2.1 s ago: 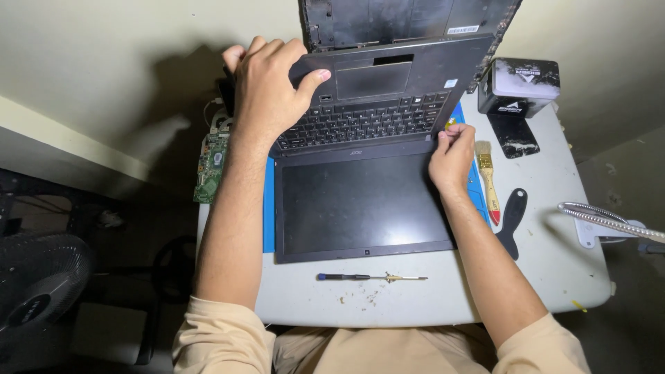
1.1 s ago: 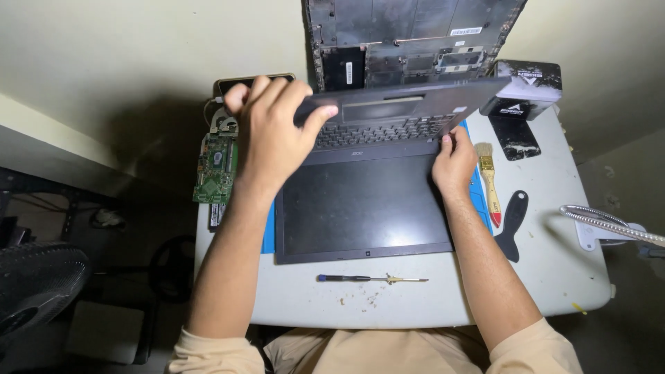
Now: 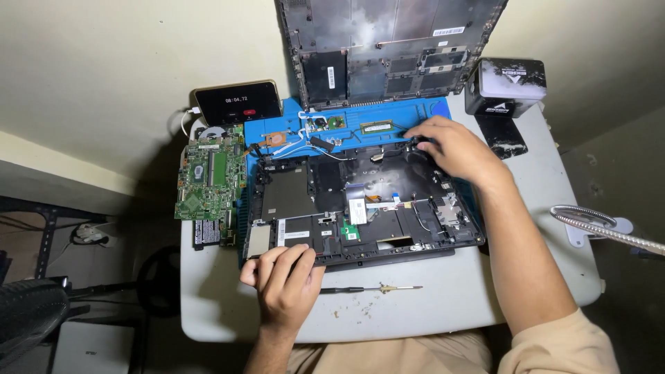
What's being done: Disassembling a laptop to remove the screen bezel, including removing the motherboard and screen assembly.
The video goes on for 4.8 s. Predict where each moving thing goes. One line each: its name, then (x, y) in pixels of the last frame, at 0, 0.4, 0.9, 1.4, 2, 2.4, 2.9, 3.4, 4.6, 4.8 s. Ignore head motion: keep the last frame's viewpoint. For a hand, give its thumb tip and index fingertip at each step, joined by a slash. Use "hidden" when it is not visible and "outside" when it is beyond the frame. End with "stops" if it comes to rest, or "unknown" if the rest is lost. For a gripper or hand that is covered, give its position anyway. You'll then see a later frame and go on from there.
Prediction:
black laptop keyboard top case: (359, 204) (356, 208) (357, 209) (357, 208) (357, 208) (357, 210) (362, 221) (357, 244) (360, 266) (362, 278)
black display cable with silver connector: (387, 153) (390, 154) (393, 156) (393, 155) (421, 127) (428, 112) (421, 140) hidden (375, 151) (375, 151)
left hand: (297, 254)/(314, 255) (295, 254)/(313, 255) (295, 253)/(311, 256) (296, 253)/(312, 254) (297, 252)/(312, 255) (296, 253)/(312, 254) (290, 264)/(308, 267) (303, 299)/(316, 302) (328, 355)/(298, 324) (251, 293)/(238, 275)
right hand: (419, 145)/(405, 136) (408, 144)/(410, 149) (410, 149)/(405, 148) (411, 148)/(401, 149) (423, 135)/(425, 139) (429, 125)/(432, 127) (438, 146)/(439, 138) (367, 154)/(370, 147) (452, 252)/(433, 243) (461, 262)/(440, 248)

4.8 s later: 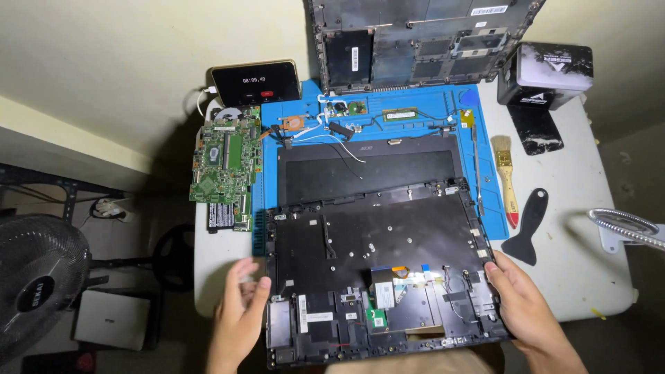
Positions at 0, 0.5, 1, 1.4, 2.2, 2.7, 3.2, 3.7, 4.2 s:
black laptop keyboard top case: (379, 272) (423, 84) (428, 23) (427, 23) (422, 24) (407, 78) stops
thin metal pry tool: (477, 168) (477, 168) (477, 168) (477, 168) (477, 168) (477, 168) (477, 168) (507, 180) (369, 217)
left hand: (265, 280)/(253, 261) (288, 119)/(280, 108) (321, 44)/(301, 28) (324, 47)/(304, 32) (326, 60)/(291, 31) (364, 303)/(363, 281) (388, 287)/(378, 273) (383, 278)/(379, 280) (380, 222)/(389, 213)
right hand: (486, 263)/(463, 246) (562, 117)/(555, 97) (527, 39)/(544, 21) (521, 35)/(540, 19) (521, 44)/(552, 21) (457, 227)/(458, 215) (481, 196)/(487, 202) (511, 213)/(501, 220) (378, 262)/(379, 265)

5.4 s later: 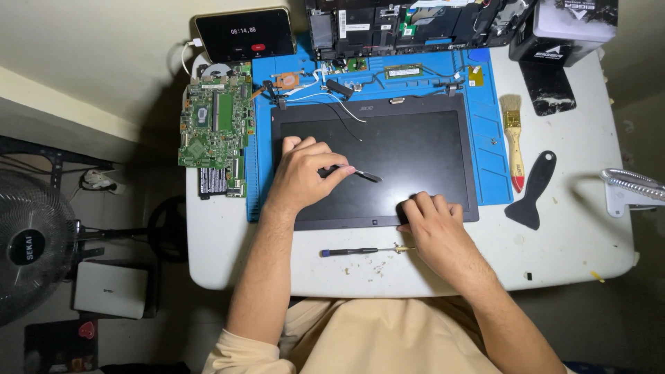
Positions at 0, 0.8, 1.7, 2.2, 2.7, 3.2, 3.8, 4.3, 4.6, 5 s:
thin metal pry tool: (343, 167) (385, 172) (424, 194) (392, 176) (381, 182) (372, 183) (281, 182) (285, 182) (295, 174) (289, 148)
left hand: (352, 167)/(346, 168) (400, 189)/(383, 173) (426, 202)/(424, 188) (400, 198)/(390, 178) (389, 206)/(381, 185) (375, 198)/(369, 179) (294, 203)/(278, 189) (295, 206)/(283, 187) (301, 209)/(296, 192) (313, 182)/(306, 185)
right hand: (405, 227)/(411, 221) (435, 228)/(444, 216) (432, 228)/(439, 215) (433, 227)/(440, 216) (431, 227)/(440, 217) (431, 228)/(439, 219) (350, 234)/(349, 219) (345, 232)/(354, 223) stops

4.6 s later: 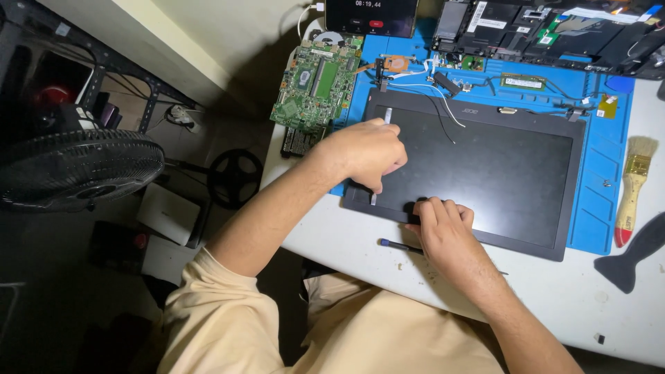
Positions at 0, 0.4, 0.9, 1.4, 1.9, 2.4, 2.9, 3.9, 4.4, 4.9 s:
thin metal pry tool: (380, 158) (387, 130) (325, 165) (357, 156) (361, 157) (360, 156) (363, 160) (363, 162) (365, 158) (430, 150)
left hand: (375, 193)/(377, 175) (400, 170)/(393, 171) (339, 164)/(326, 173) (363, 165)/(352, 165) (361, 165)/(354, 166) (361, 165)/(354, 167) (361, 167)/(355, 172) (363, 167)/(355, 173) (376, 165)/(354, 171) (500, 181)/(504, 149)
right hand: (411, 228)/(422, 222) (413, 226)/(422, 223) (413, 226)/(418, 222) (395, 188)/(389, 166) (367, 158)/(379, 115) (373, 158)/(406, 114) (417, 162)/(468, 123) (451, 171)/(517, 134) (478, 182)/(541, 135) (490, 182)/(541, 141)

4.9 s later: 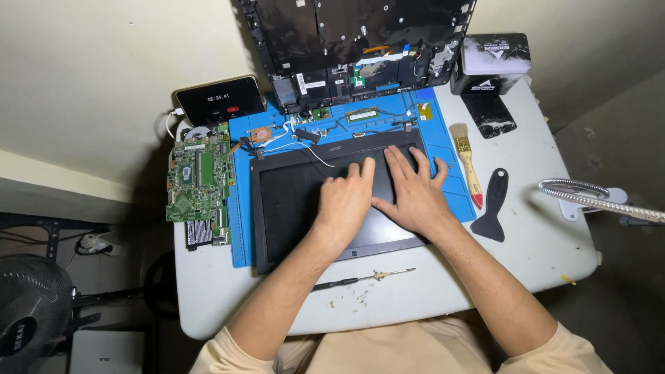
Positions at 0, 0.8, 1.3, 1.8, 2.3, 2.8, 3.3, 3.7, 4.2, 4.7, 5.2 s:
thin metal pry tool: (306, 195) (380, 153) (378, 154) (375, 154) (372, 155) (380, 146) (380, 177) (385, 183) (387, 180) (390, 212) (410, 204)
left hand: (376, 195)/(365, 170) (381, 173)/(388, 159) (397, 170)/(399, 155) (398, 168)/(400, 157) (382, 156)/(393, 151) (395, 142)/(399, 147) (385, 178)/(388, 178) (396, 184)/(401, 185) (395, 181)/(402, 182) (403, 215)/(406, 215) (426, 210)/(430, 216)
right hand: (367, 200)/(389, 154) (372, 207)/(400, 159) (400, 183)/(434, 147) (405, 182)/(433, 152) (420, 172)/(435, 156) (420, 172)/(438, 157) (423, 171)/(436, 155) (423, 170)/(433, 150) (423, 174)/(436, 165) (429, 203)/(442, 179) (433, 203)/(441, 183)

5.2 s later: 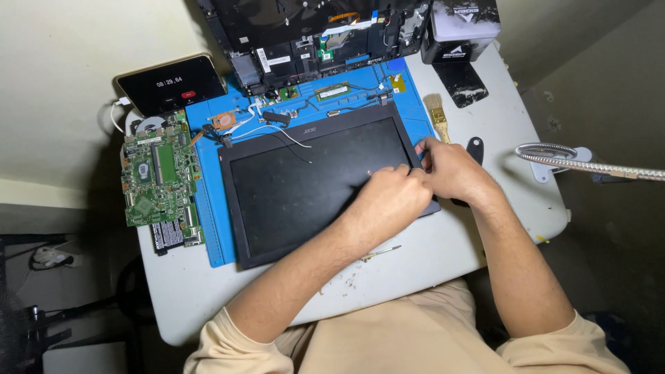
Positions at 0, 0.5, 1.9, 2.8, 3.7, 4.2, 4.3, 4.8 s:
thin metal pry tool: (395, 182) (370, 145) (340, 136) (270, 200) (224, 181) (223, 169) (222, 163) (221, 159)
left hand: (412, 187)/(415, 192) (356, 157)/(369, 145) (354, 143)/(358, 142) (251, 236)/(268, 200) (229, 195)/(219, 189) (236, 175)/(218, 173) (236, 166)/(218, 168) (237, 161)/(217, 165)
right hand: (416, 179)/(422, 157) (407, 160)/(416, 165) (415, 154)/(412, 161) (399, 151)/(415, 143) (389, 128)/(407, 119) (389, 128)/(409, 117) (388, 128)/(408, 117) (385, 123)/(409, 115)

